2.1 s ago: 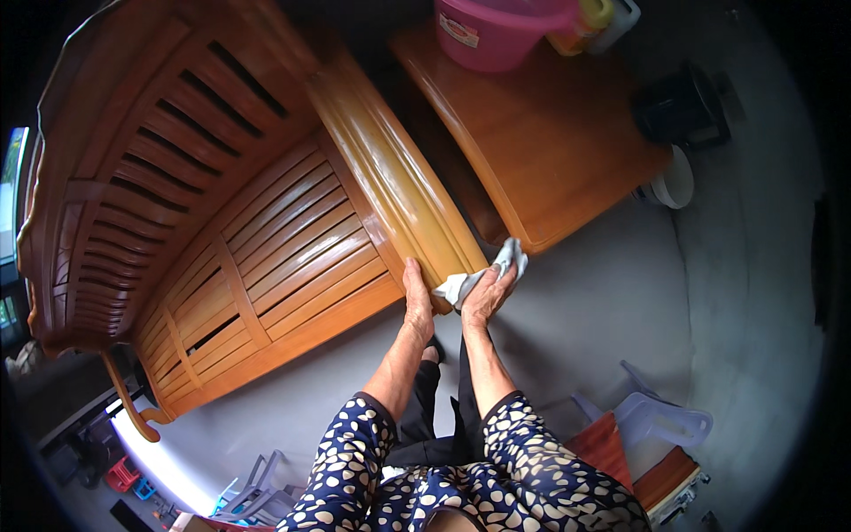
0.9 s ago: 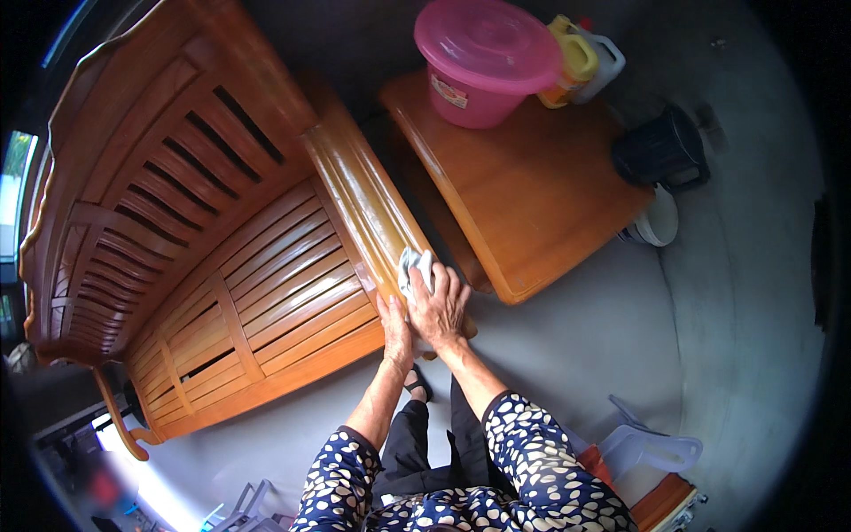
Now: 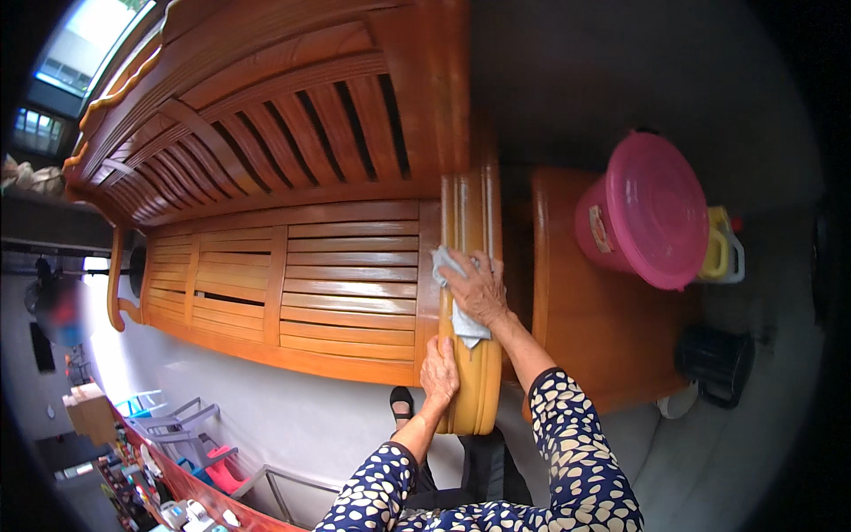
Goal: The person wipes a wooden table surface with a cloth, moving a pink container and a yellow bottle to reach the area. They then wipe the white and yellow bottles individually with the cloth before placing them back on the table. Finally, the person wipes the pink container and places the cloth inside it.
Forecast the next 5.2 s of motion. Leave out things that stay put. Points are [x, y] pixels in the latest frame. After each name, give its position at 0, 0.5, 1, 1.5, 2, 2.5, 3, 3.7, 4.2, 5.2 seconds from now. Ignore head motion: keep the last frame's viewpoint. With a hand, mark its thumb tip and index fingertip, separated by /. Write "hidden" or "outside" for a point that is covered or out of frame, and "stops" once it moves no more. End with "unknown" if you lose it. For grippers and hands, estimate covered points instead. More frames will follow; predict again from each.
light grey cloth: [459, 295] [451, 232] [455, 327] [464, 397] [466, 364] [501, 425] [584, 431] [562, 423] [537, 428] [588, 405]
pink lidded plastic bucket: [645, 213] [645, 213] [645, 213] [645, 213] [645, 213] [645, 213] [644, 207] [429, 221] [359, 293] [364, 281]
left hand: [448, 338]/[438, 337] [451, 344]/[440, 342] [421, 341]/[426, 343] [383, 370]/[391, 372] [400, 383]/[406, 387] [513, 338]/[508, 333] [626, 246]/[613, 246] [426, 316]/[408, 292] [364, 340]/[357, 337] [447, 288]/[421, 279]
right hand: [452, 286]/[442, 272] [456, 225]/[449, 208] [450, 335]/[453, 309] [462, 405]/[460, 384] [453, 386]/[466, 359] [497, 443]/[500, 427] [579, 439]/[586, 422] [559, 432]/[564, 412] [533, 436]/[539, 417] [583, 412]/[593, 395]

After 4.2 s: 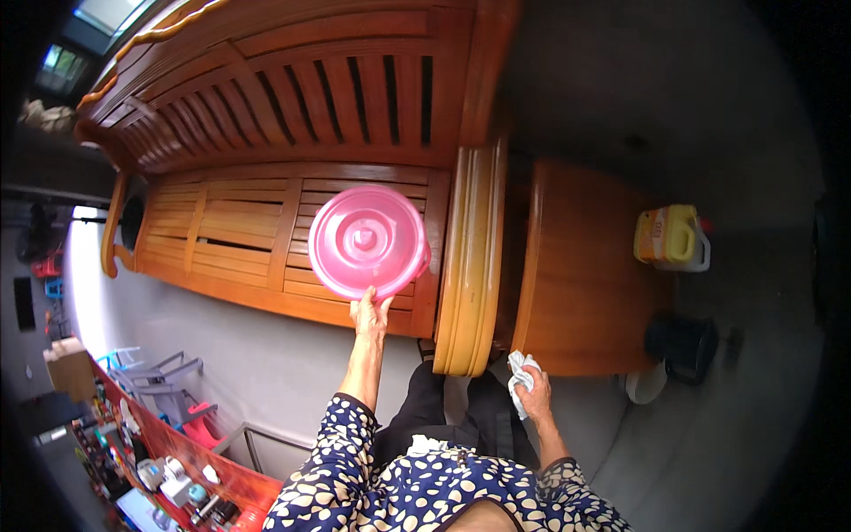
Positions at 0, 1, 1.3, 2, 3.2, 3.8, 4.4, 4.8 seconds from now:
light grey cloth: [521, 379] [567, 363] [598, 370] [602, 380] [540, 367] [532, 369] [539, 366] [590, 360]
yellow plastic bottle: [666, 235] [666, 235] [666, 235] [655, 229] [347, 330] [379, 316] [382, 313] [401, 315]
left hand: [371, 285]/[364, 283] [456, 237]/[433, 229] [638, 248]/[635, 240] [659, 240]/[645, 236] [356, 345]/[351, 344] [390, 329]/[387, 329] [378, 326]/[359, 328] [579, 267]/[577, 261]
right hand: [517, 386]/[523, 369] [562, 369]/[571, 354] [595, 374]/[602, 360] [600, 385]/[605, 372] [537, 374]/[542, 356] [530, 377]/[534, 359] [535, 375]/[541, 358] [586, 365]/[593, 352]

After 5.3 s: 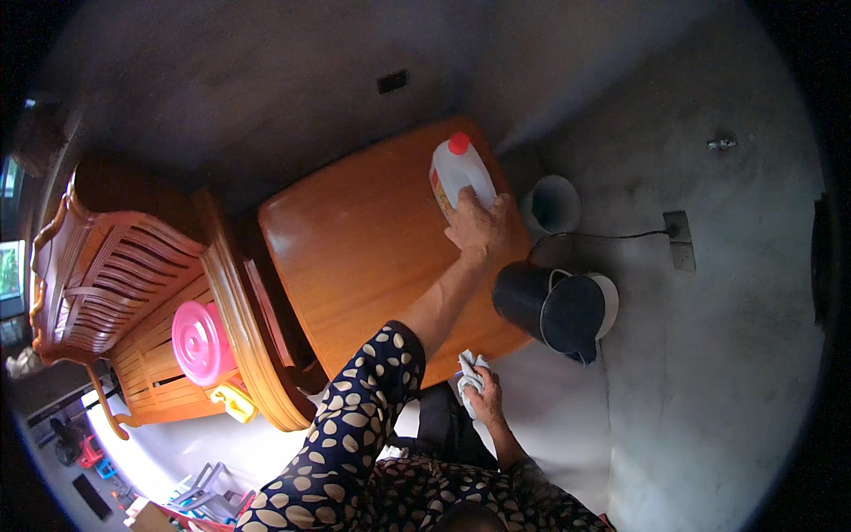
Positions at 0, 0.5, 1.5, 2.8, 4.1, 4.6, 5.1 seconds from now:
light grey cloth: [471, 376] [461, 375] [357, 326] [343, 312] [278, 246] [312, 303] [343, 218]
white jug with red cap: [460, 177] [493, 212] [491, 239] stops
left hand: [498, 197]/[469, 193] [504, 242]/[491, 235] [336, 347]/[336, 350] [327, 343]/[313, 334] stops
right hand: [466, 385]/[475, 367] [457, 386]/[464, 366] [371, 321]/[366, 303] [341, 320]/[330, 300] [270, 241]/[260, 227] [314, 309]/[298, 297] [338, 215]/[333, 193]

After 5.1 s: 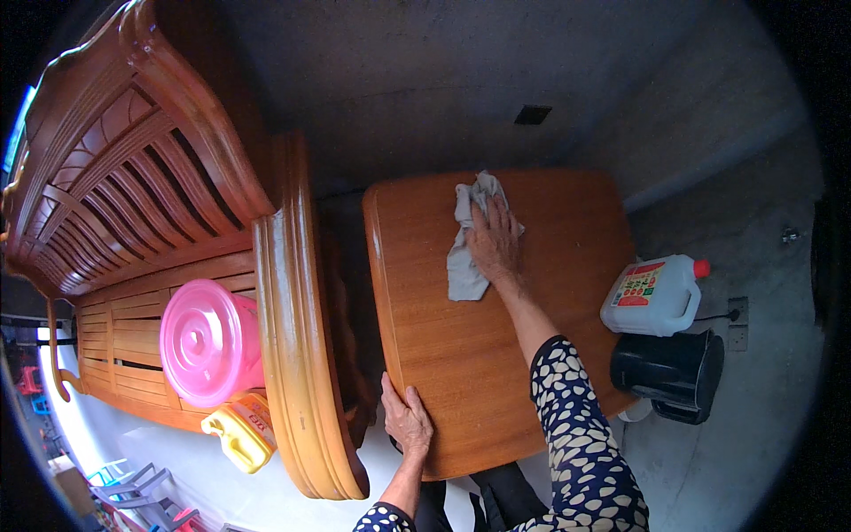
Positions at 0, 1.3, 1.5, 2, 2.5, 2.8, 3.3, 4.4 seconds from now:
light grey cloth: [475, 237] [451, 322] [502, 302] [518, 312] [436, 396] [410, 333] [417, 420] [514, 315]
left hand: [412, 388]/[383, 375] [408, 386]/[381, 373] [406, 385]/[380, 372] [404, 382]/[380, 367] [406, 432]/[408, 423] [409, 432]/[416, 424] [375, 429]/[408, 417] [412, 384]/[376, 366]
right hand: [468, 232]/[473, 204] [442, 328]/[430, 303] [491, 300]/[485, 276] [509, 308]/[518, 281] [425, 404]/[410, 383] [395, 337]/[385, 313] [412, 434]/[399, 421] [505, 313]/[517, 288]

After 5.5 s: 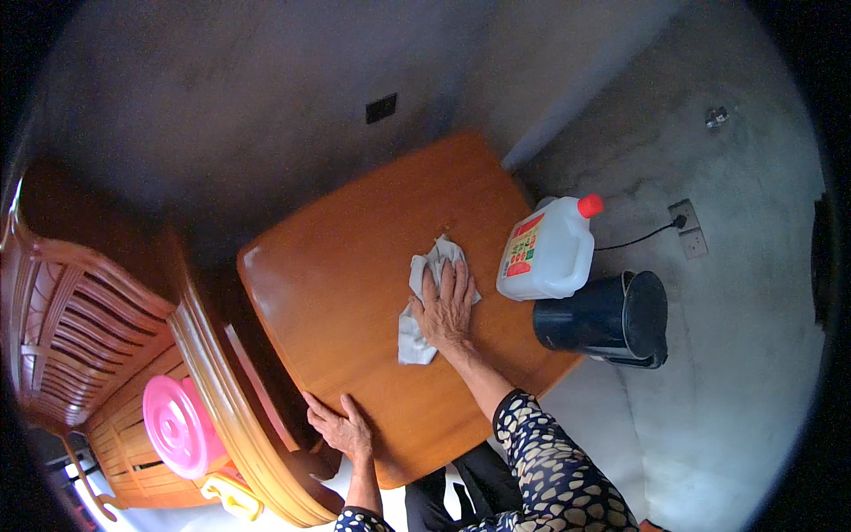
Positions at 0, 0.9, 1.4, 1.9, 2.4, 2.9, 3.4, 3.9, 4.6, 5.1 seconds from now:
light grey cloth: [431, 295] [448, 232] [448, 221] [443, 199] [414, 270] [404, 203] [385, 307] [472, 372] [410, 311] [380, 436]
left hand: [342, 398]/[304, 394] [346, 402]/[303, 399] [347, 406]/[305, 402] [348, 407]/[306, 403] [348, 403]/[305, 400] [353, 407]/[309, 403] [345, 394]/[305, 392] [355, 434]/[322, 430] [361, 441]/[338, 437] [344, 433]/[350, 427]
right hand: [414, 297]/[430, 265] [439, 226]/[458, 202] [441, 210]/[461, 189] [435, 193]/[447, 168] [405, 268]/[405, 237] [392, 201]/[391, 173] [378, 307]/[365, 287] [460, 372]/[466, 347] [395, 309]/[397, 281] [374, 443]/[364, 429]

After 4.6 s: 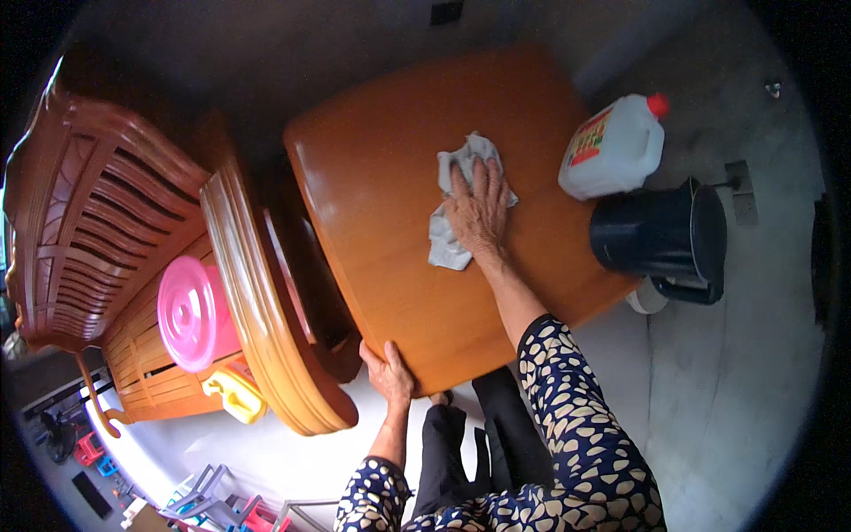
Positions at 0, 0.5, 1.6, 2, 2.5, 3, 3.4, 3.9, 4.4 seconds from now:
light grey cloth: [465, 199] [411, 337] [459, 340] [470, 335] [576, 295] [538, 241] [518, 282] [558, 310] [544, 347]
white jug with red cap: [613, 148] [613, 148] [613, 148] [613, 148] [613, 148] [613, 148] [613, 148] [613, 148] [586, 163]
left hand: [388, 344]/[364, 338] [371, 333]/[378, 330] [377, 334]/[385, 334] [380, 338]/[384, 336] [392, 338]/[377, 335] [392, 342]/[371, 339] [393, 339]/[350, 324] [604, 173]/[583, 150] [585, 172]/[558, 173]
right hand: [450, 196]/[456, 166] [402, 346]/[395, 325] [440, 352]/[453, 332] [455, 343]/[464, 322] [582, 285]/[607, 277] [518, 241]/[541, 218] [507, 293]/[514, 273] [556, 319]/[559, 303] [544, 349]/[552, 325]

